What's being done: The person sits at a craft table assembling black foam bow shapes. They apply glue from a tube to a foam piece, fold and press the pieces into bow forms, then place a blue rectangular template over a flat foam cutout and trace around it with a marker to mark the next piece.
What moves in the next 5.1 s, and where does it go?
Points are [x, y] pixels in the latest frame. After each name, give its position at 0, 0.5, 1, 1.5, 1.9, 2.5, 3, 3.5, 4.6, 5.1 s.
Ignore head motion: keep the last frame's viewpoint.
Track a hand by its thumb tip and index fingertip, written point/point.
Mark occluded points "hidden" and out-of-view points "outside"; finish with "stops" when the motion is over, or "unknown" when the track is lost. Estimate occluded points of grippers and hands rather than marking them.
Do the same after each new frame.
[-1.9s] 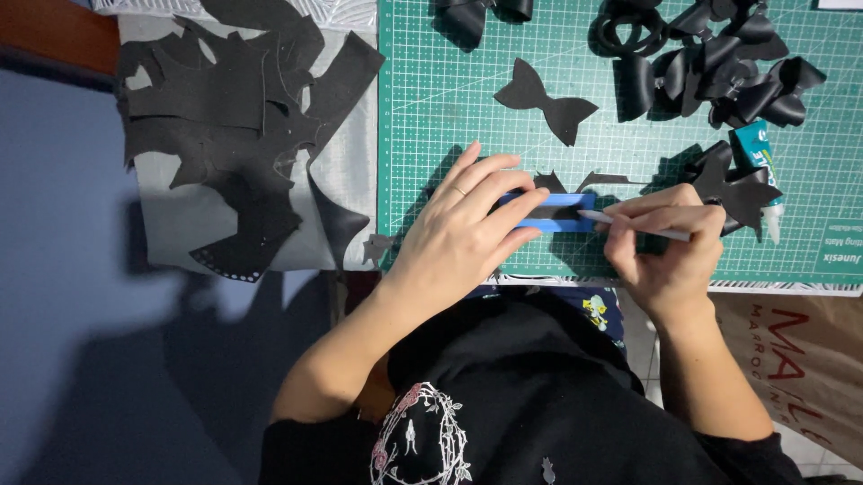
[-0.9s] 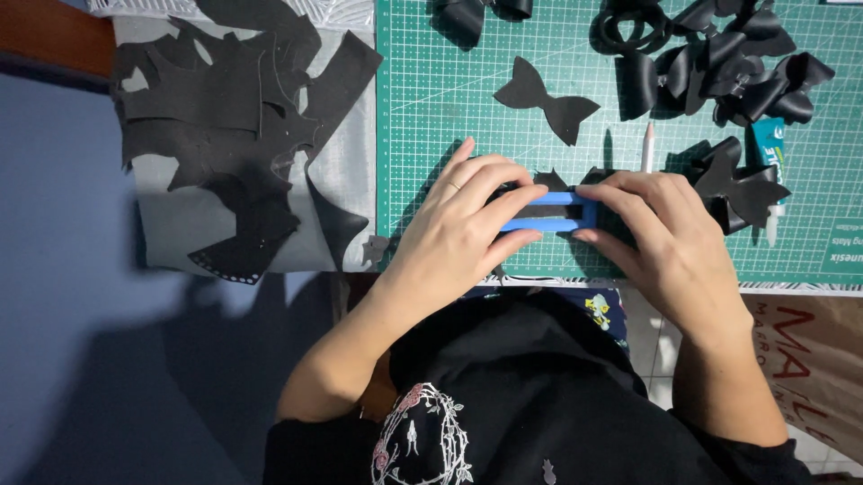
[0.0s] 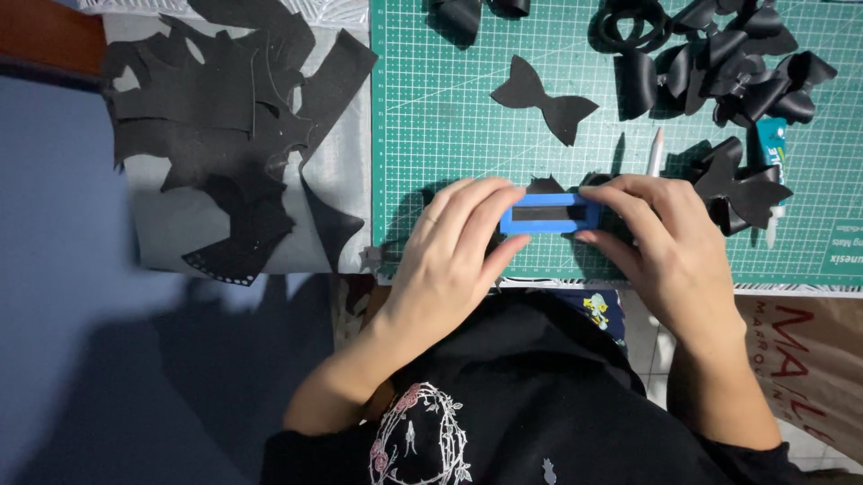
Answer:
white marking pencil: [654, 166] [652, 166] [652, 165] [653, 165] [738, 227] [645, 224] [626, 223] [604, 219] [599, 217] [583, 217]
right hand: [583, 237]/[591, 188] [579, 233]/[587, 188] [578, 233]/[584, 188] [580, 232]/[582, 190] [717, 222]/[690, 200] [626, 214]/[675, 214] [604, 215]/[650, 212] [583, 215]/[627, 210] [579, 208]/[626, 204] [561, 210]/[603, 205]

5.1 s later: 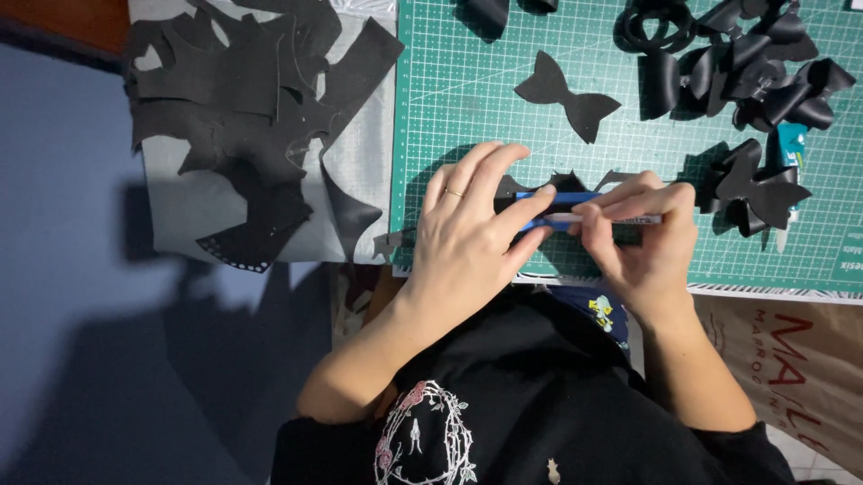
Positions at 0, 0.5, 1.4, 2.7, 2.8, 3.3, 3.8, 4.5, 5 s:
blue rectangular template: [562, 212] [560, 207] [569, 219] [531, 215] stops
white marking pencil: [601, 218] [590, 225] [740, 225] [634, 199] [634, 198] [634, 199] [719, 246] [586, 234] [558, 240]
left hand: [542, 232]/[549, 192] [540, 231]/[548, 192] [556, 237]/[552, 199] [514, 235]/[514, 193] [514, 235]/[514, 195] [517, 236]/[520, 196] [516, 234]/[522, 199] stops
right hand: [579, 210]/[623, 206] [564, 220]/[601, 216] [726, 212]/[784, 214] [553, 238]/[569, 192] [553, 238]/[569, 193] [555, 240]/[568, 192] [670, 209]/[659, 188] [562, 227]/[604, 231] [536, 238]/[558, 235]

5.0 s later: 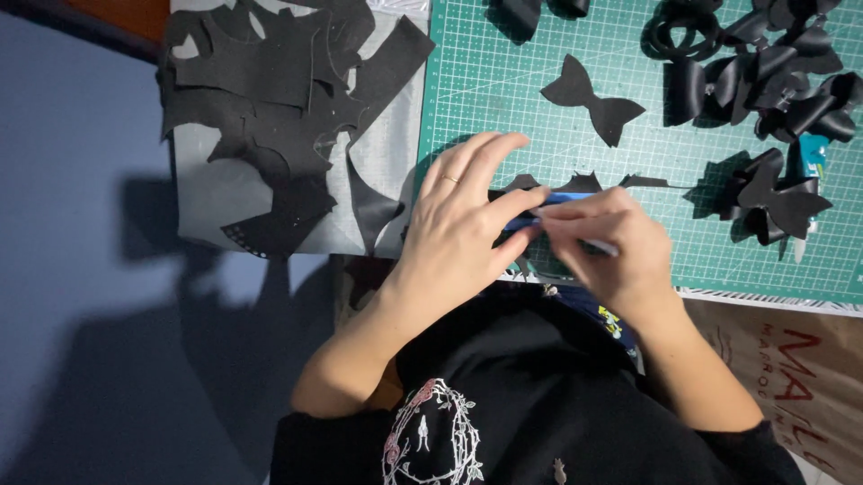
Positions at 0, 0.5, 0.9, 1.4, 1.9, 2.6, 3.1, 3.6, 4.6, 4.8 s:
blue rectangular template: [552, 206] [551, 207] [553, 208] [551, 207] [551, 208] [550, 208] [504, 158] [582, 202] [571, 195] [570, 194]
white marking pencil: [576, 232] [588, 215] [608, 217] [592, 216] [590, 216] [733, 232] [830, 260] [696, 210] [678, 194] [677, 193]
left hand: [533, 230]/[541, 193] [529, 229]/[536, 192] [533, 227]/[541, 190] [534, 228]/[539, 190] [532, 227]/[538, 193] [537, 229]/[543, 194] [492, 192]/[482, 136] [573, 221]/[579, 179] [561, 221]/[563, 164] [562, 219]/[563, 162]
right hand: [553, 230]/[576, 226] [556, 228]/[587, 215] [587, 216]/[628, 210] [568, 216]/[608, 210] [558, 222]/[596, 214] [696, 216]/[755, 219] [832, 244]/[838, 232] [627, 227]/[645, 184] [596, 229]/[627, 181] [597, 227]/[628, 179]

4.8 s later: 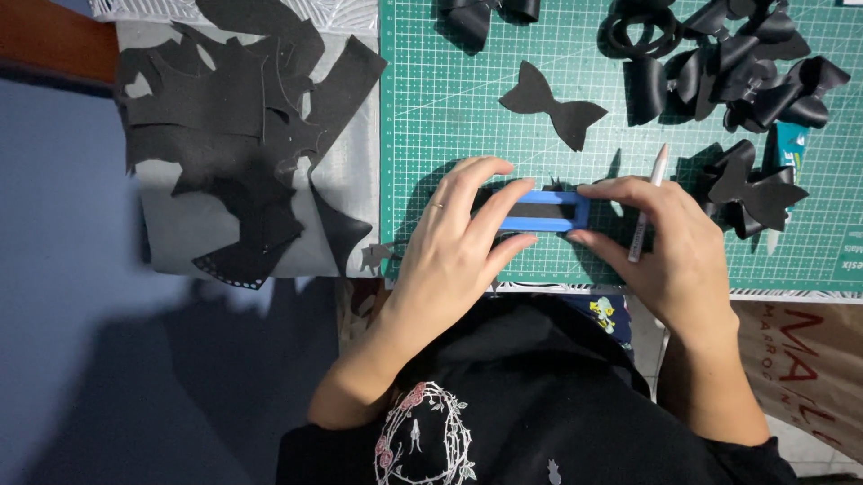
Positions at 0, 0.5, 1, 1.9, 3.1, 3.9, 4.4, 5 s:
blue rectangular template: [541, 210] [541, 210] [539, 212] [542, 211] [539, 213] [546, 222] [541, 221] [511, 224]
white marking pencil: [649, 202] [649, 204] [648, 206] [653, 206] [562, 239] [627, 233] [632, 238] [618, 239]
left hand: [534, 236]/[529, 181] [531, 230]/[529, 186] [529, 232]/[529, 188] [531, 232]/[532, 190] [527, 242]/[531, 202] [533, 240]/[531, 208] [532, 243]/[532, 205] [503, 245]/[500, 208]
right hand: [573, 239]/[598, 191] [571, 240]/[602, 190] [568, 244]/[602, 199] [574, 244]/[609, 195] [547, 239]/[545, 226] [597, 224]/[619, 230] [592, 242]/[605, 229] [592, 242]/[589, 232]

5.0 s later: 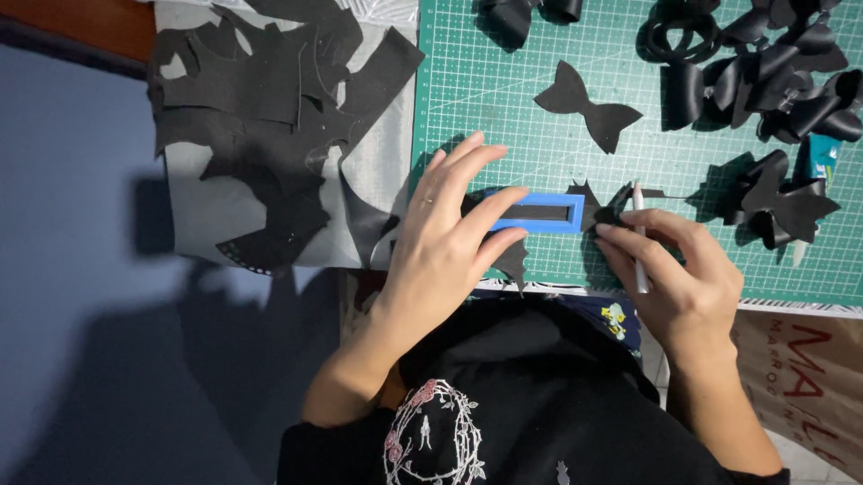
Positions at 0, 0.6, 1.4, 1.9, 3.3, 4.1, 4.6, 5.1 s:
white marking pencil: [639, 236] [641, 237] [641, 237] [642, 237] [566, 238] [601, 225] [600, 227] [620, 227]
right hand: [612, 238]/[610, 227] [612, 236]/[613, 228] [613, 235]/[613, 229] [612, 235]/[615, 229] [552, 234]/[552, 226] [571, 225]/[614, 221] [577, 222]/[623, 221] [591, 224]/[634, 222]

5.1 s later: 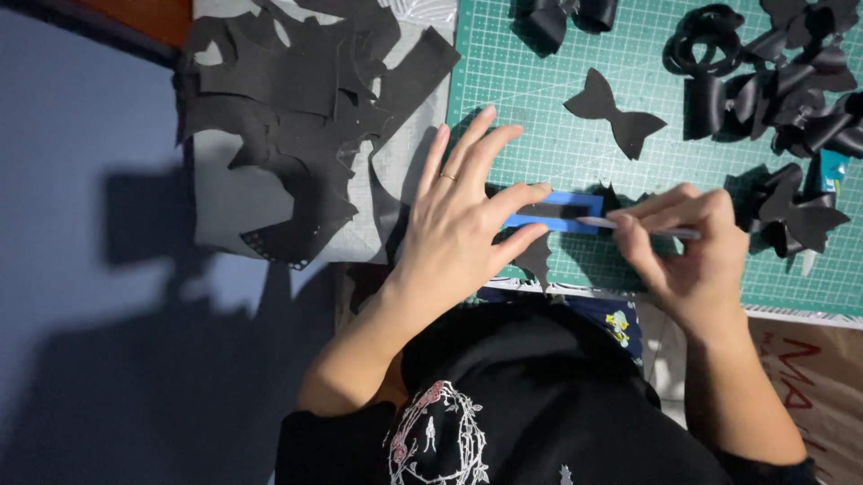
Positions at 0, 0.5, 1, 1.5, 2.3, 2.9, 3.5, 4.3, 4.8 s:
blue rectangular template: [553, 210] [553, 213] [534, 211] [523, 210] [522, 210] [520, 209] [522, 208] [518, 207] [514, 208]
white marking pencil: [639, 228] [624, 224] [658, 208] [660, 207] [662, 205] [664, 204] [659, 228] [556, 222] [545, 221]
left hand: [540, 230]/[540, 198] [538, 233]/[538, 202] [524, 229]/[528, 196] [513, 229]/[516, 194] [512, 229]/[515, 193] [512, 229]/[515, 193] [512, 227]/[515, 190] [509, 228]/[511, 196] [505, 226]/[510, 195]
right hand: [609, 225]/[653, 224] [594, 227]/[638, 221] [614, 235]/[611, 221] [614, 232]/[613, 224] [616, 232]/[614, 224] [618, 232]/[617, 222] [659, 243]/[650, 225] [541, 229]/[578, 221] [531, 230]/[565, 223]

